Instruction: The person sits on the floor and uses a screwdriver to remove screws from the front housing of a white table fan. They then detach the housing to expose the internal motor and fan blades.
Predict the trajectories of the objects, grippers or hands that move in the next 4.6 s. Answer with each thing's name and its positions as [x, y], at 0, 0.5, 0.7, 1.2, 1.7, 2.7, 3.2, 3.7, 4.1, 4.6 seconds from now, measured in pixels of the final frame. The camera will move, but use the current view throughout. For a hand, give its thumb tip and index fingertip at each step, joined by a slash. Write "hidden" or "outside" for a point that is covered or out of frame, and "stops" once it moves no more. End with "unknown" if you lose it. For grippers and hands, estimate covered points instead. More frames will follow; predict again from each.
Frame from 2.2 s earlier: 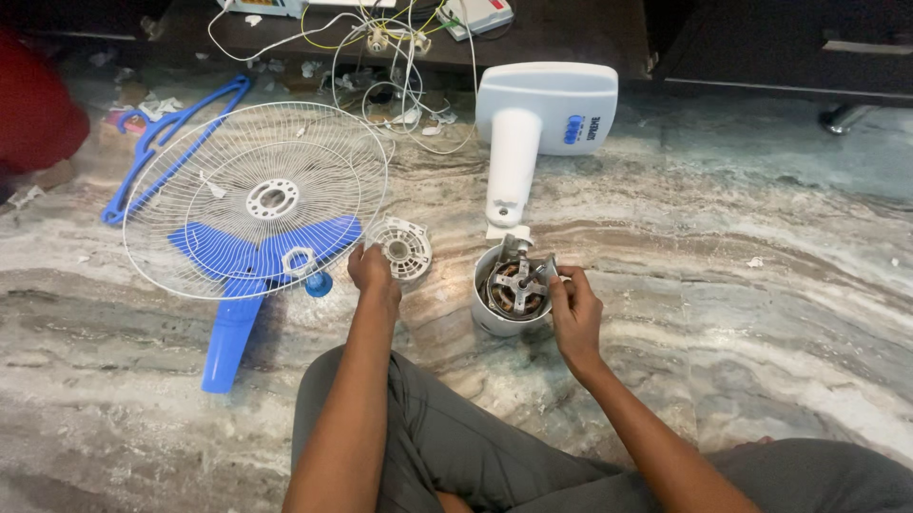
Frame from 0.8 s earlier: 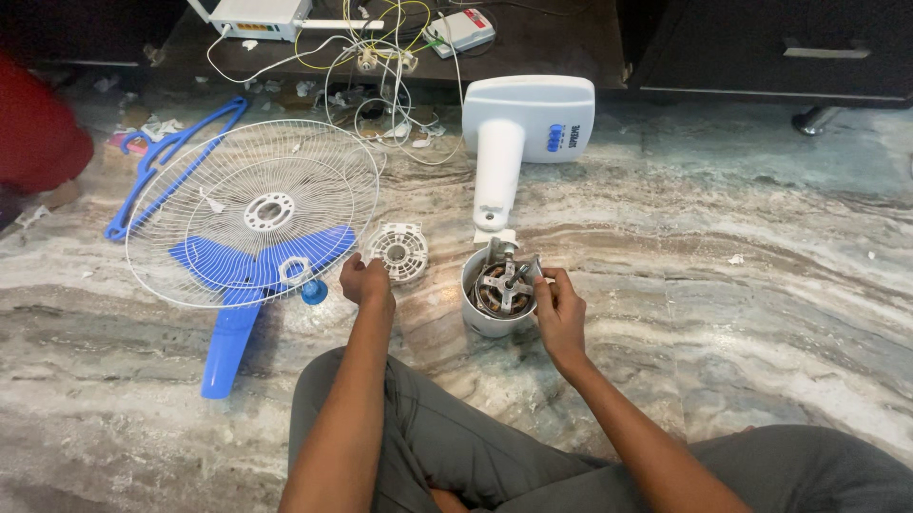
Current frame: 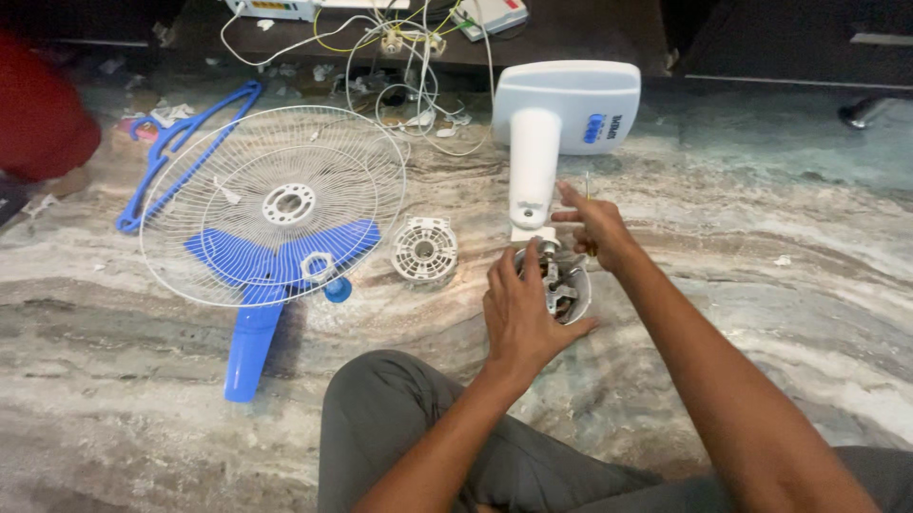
white table fan body with motor: [532, 178] [560, 179] [631, 202] [687, 275] [638, 283] [650, 279] [644, 280] stops
yellow-handled screwdriver: [588, 202] [585, 230] [627, 267] [660, 315] [613, 338] [596, 279] [601, 277] [595, 280] [604, 263] [592, 275]
left hand: [596, 327]/[529, 246] [564, 334]/[540, 243] [551, 341]/[544, 249] [565, 334]/[543, 242] [502, 329]/[485, 230] [495, 255]/[490, 232] stops
right hand: [561, 186]/[563, 209] [560, 174]/[561, 194] [618, 205]/[621, 222] [669, 265]/[655, 286] [605, 286]/[585, 302] [572, 281]/[579, 266] [586, 278]/[569, 271] [574, 284]/[570, 265] [575, 273]/[580, 244] [577, 281]/[569, 259]

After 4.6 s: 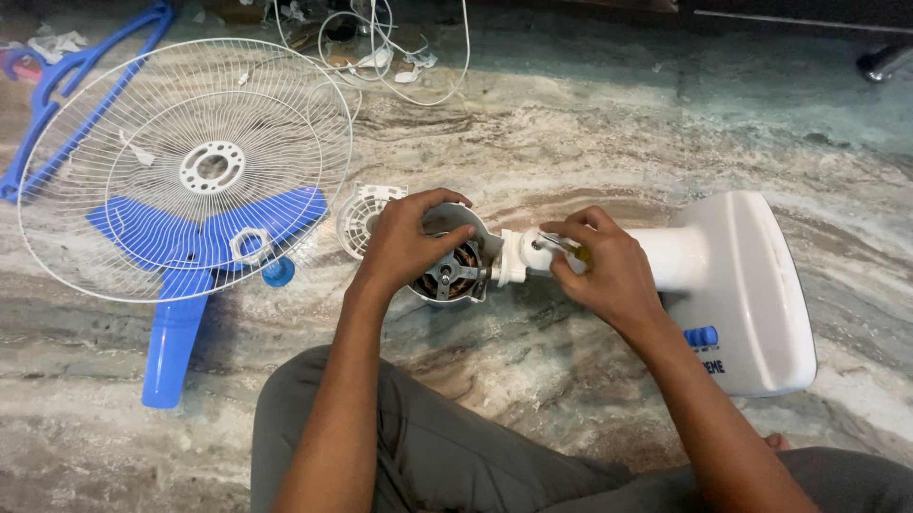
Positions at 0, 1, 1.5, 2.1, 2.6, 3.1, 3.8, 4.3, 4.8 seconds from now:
left hand: [472, 235]/[464, 206] [475, 235]/[466, 205] [475, 235]/[466, 205] [475, 237]/[467, 208] [475, 238]/[468, 208] [476, 237]/[467, 207] [301, 159]/[314, 134] [304, 161]/[319, 145] [334, 159]/[346, 147]
right hand: [558, 256]/[549, 232] [569, 261]/[546, 247] [557, 255]/[551, 234] [541, 260]/[570, 226] [560, 243]/[550, 228] [547, 251]/[560, 236] [534, 247]/[565, 225] [562, 255]/[544, 239] [539, 240]/[555, 219]

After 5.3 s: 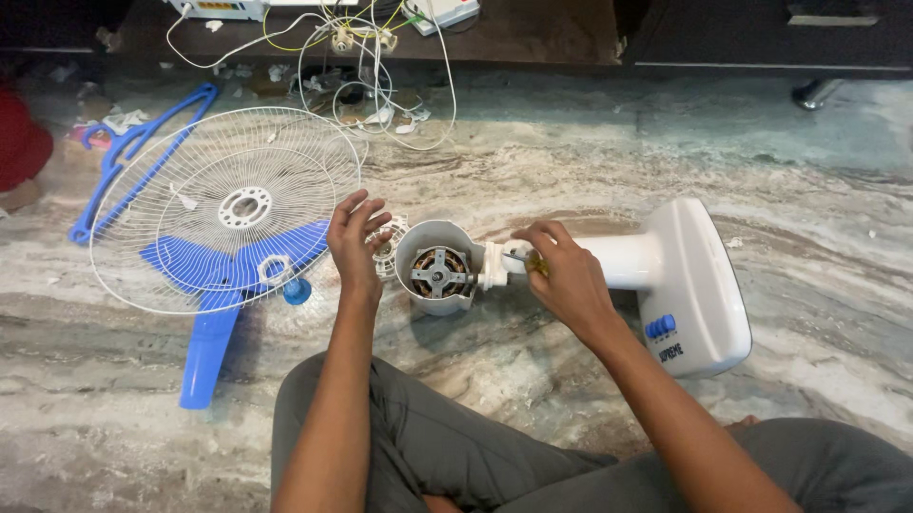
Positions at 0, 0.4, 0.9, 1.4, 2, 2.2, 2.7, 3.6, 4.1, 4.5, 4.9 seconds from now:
yellow-handled screwdriver: [532, 261] [534, 261] [532, 261] [527, 267] [536, 258] [527, 268] [525, 276] [533, 263] [578, 254] [568, 270] [557, 271]
small white plastic knob: hidden hidden hidden hidden hidden hidden hidden hidden [516, 247] [401, 217] [377, 256]
left hand: [367, 204]/[365, 194] [393, 217]/[389, 205] [396, 217]/[391, 204] [404, 218]/[400, 206] [404, 215]/[400, 205] [403, 215]/[400, 205] [405, 214]/[402, 204] [417, 219]/[410, 205] [506, 266]/[505, 244] [393, 233]/[391, 221] [349, 273]/[348, 264]
right hand: [530, 261]/[520, 237] [508, 260]/[528, 237] [529, 264]/[516, 231] [496, 270]/[511, 246] [505, 262]/[528, 233] [502, 264]/[516, 235] [501, 276]/[501, 221] [520, 254]/[526, 199] [524, 256]/[528, 241] [536, 261]/[547, 248] [534, 264]/[546, 254]

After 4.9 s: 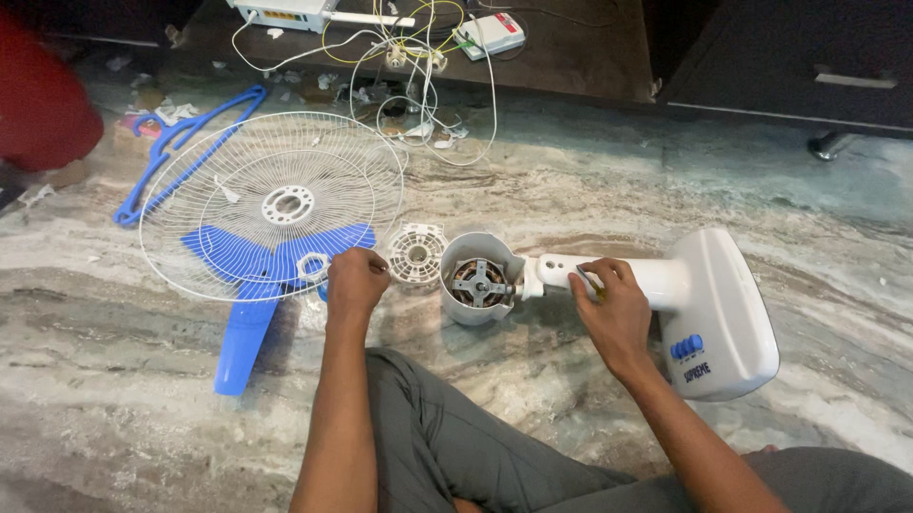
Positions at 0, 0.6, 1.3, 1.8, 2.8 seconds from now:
yellow-handled screwdriver: [592, 285] [596, 281] [602, 272] [600, 251] [584, 265]
small white plastic knob: [421, 256] [385, 293] stops
left hand: [384, 271]/[384, 263] [379, 284]/[379, 274] [578, 298]/[575, 307] [528, 269]/[540, 266] [532, 269]/[546, 265]
right hand: [571, 277]/[582, 268] [578, 271]/[589, 261] [595, 280]/[605, 260] [593, 254]/[598, 240] [572, 270]/[588, 263]

